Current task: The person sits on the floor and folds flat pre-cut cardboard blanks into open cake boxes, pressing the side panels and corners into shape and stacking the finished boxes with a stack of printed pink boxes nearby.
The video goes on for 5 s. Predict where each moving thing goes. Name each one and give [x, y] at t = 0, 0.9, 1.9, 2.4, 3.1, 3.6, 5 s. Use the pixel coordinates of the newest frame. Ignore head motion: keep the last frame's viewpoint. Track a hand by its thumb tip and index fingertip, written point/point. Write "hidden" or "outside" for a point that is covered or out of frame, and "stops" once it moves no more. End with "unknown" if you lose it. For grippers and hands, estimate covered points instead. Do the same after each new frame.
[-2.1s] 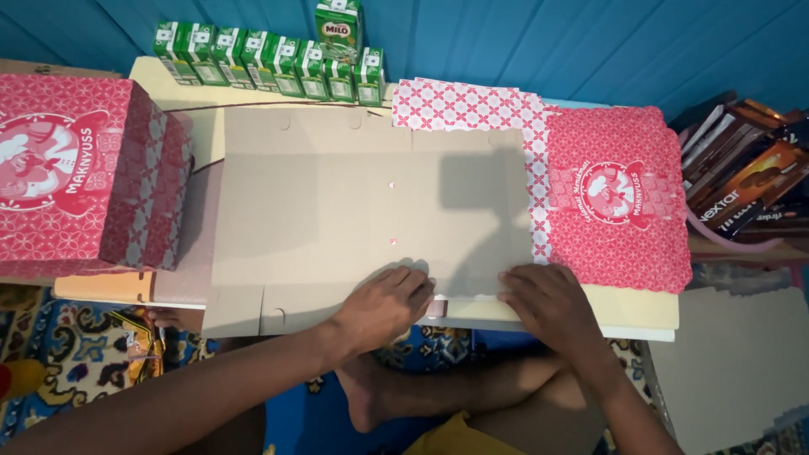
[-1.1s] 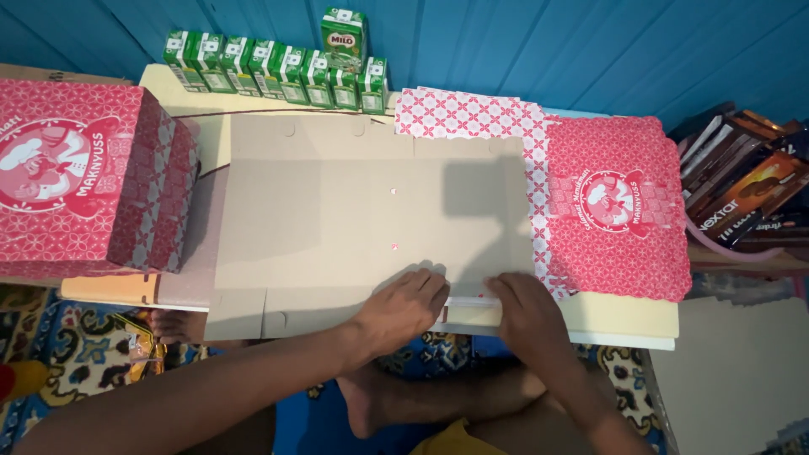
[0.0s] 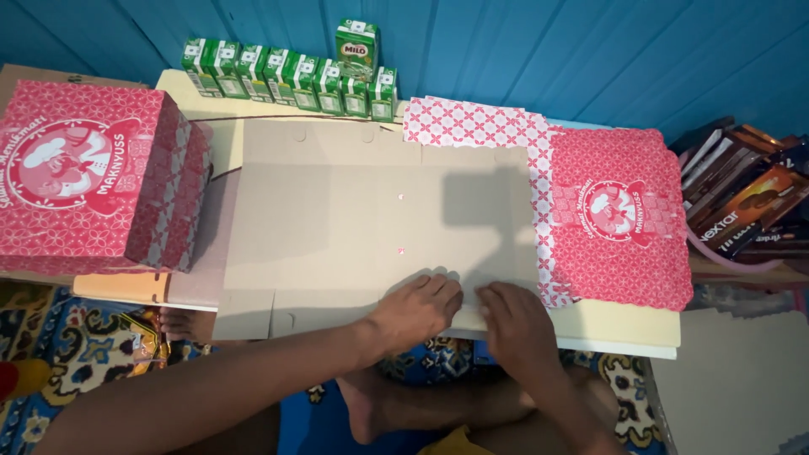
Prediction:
left hand: [438, 306]/[452, 290] [448, 318]/[458, 250] stops
right hand: [487, 311]/[481, 289] [478, 313]/[471, 291] [463, 316]/[457, 289] [467, 313]/[460, 291] [480, 307]/[479, 294] [486, 309]/[488, 291] [494, 305]/[501, 289]

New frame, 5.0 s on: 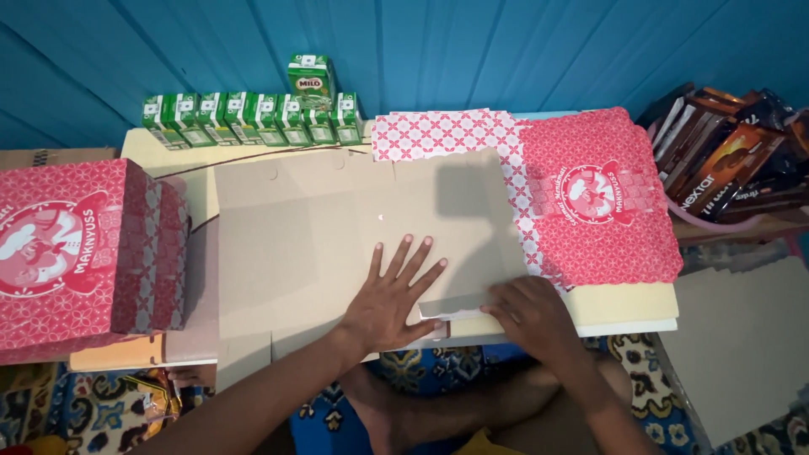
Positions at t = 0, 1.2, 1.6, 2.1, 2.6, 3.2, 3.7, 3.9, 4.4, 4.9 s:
flat cardboard cake box blank: [362, 253] [360, 250] [359, 252] [374, 260] [400, 287] [411, 296] [415, 288] stops
left hand: [439, 325]/[444, 262] [438, 323]/[442, 258] [438, 323]/[440, 259] [459, 325]/[458, 261] [459, 335]/[461, 277] [511, 234]/[527, 202] [510, 241]/[531, 208] stops
right hand: [484, 308]/[489, 291] [477, 312]/[467, 292] [455, 321]/[442, 296] [490, 280]/[477, 278] [532, 264]/[509, 254] [521, 268]/[524, 249] [531, 245]/[540, 226] stops

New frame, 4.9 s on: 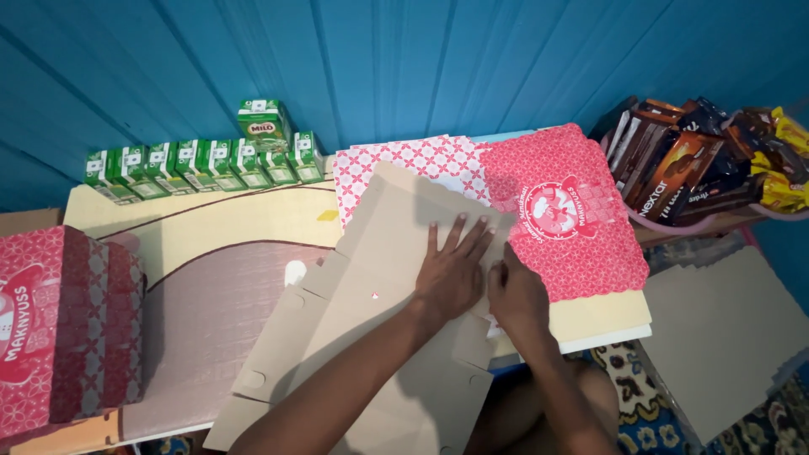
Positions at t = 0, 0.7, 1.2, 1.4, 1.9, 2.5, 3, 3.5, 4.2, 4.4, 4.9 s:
left hand: [477, 268]/[492, 232] [473, 282]/[487, 246] [469, 285]/[487, 248] [471, 284]/[486, 247] [473, 285]/[487, 247] [469, 307]/[480, 267] [469, 310]/[480, 269] [468, 344]/[474, 287] [469, 342]/[467, 291] stops
right hand: [496, 268]/[500, 248] [487, 277]/[491, 253] [478, 285]/[485, 266] [481, 291]/[484, 276] [473, 294]/[477, 277] [470, 297]/[481, 269] [470, 301]/[480, 274] [464, 300]/[477, 276] [466, 307]/[480, 277] [455, 306]/[476, 276] [457, 306]/[476, 277]

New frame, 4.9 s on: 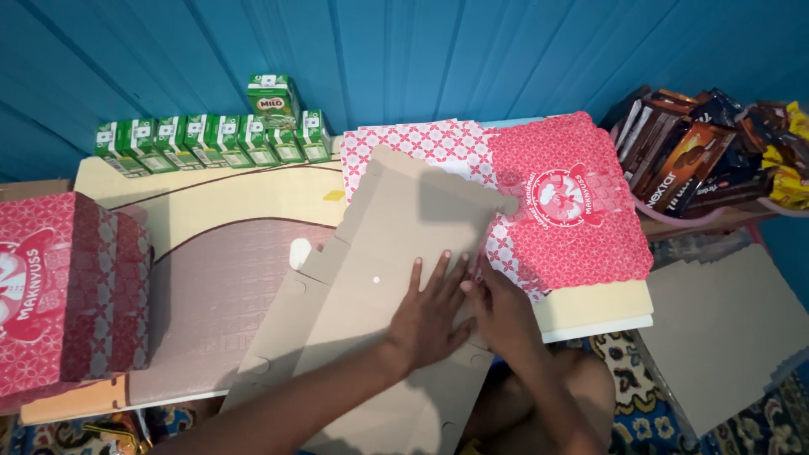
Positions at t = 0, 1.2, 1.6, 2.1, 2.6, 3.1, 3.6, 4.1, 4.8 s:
flat cardboard cake box blank: [386, 312] [354, 309] [354, 310] [387, 319] stops
left hand: [469, 325]/[470, 275] [457, 283]/[461, 256] [458, 285]/[461, 257] [489, 289]/[490, 270] [493, 256]/[504, 221] [490, 254]/[505, 221] [480, 266]/[495, 235] [481, 268]/[497, 236] [473, 290]/[487, 251]
right hand: [460, 286]/[479, 259] [493, 252]/[472, 244] [492, 258]/[474, 243] [503, 265]/[522, 236] [503, 279]/[515, 243] [488, 271]/[503, 241] [495, 272]/[509, 245] [491, 272]/[508, 245] [484, 312]/[498, 277]

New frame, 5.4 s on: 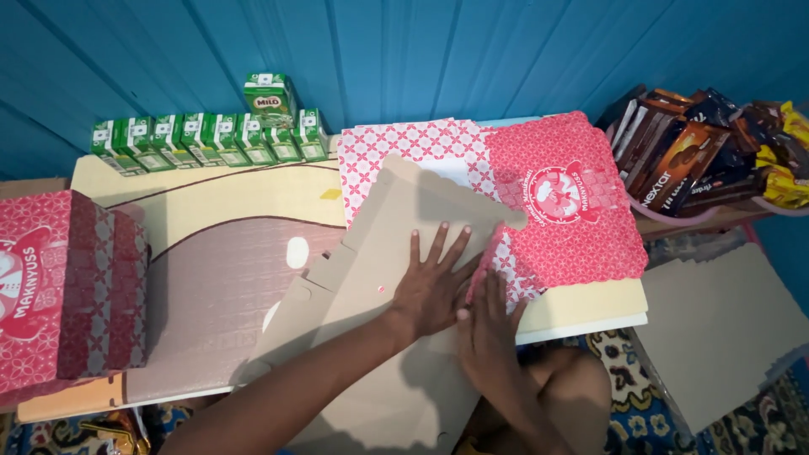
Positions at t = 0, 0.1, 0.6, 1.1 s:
left hand: [469, 299]/[481, 253] [467, 300]/[481, 252] [467, 298]/[479, 257] [449, 292]/[460, 247]
right hand: [463, 315]/[481, 278] [460, 315]/[479, 278] [468, 314]/[480, 279] [494, 272]/[479, 259]

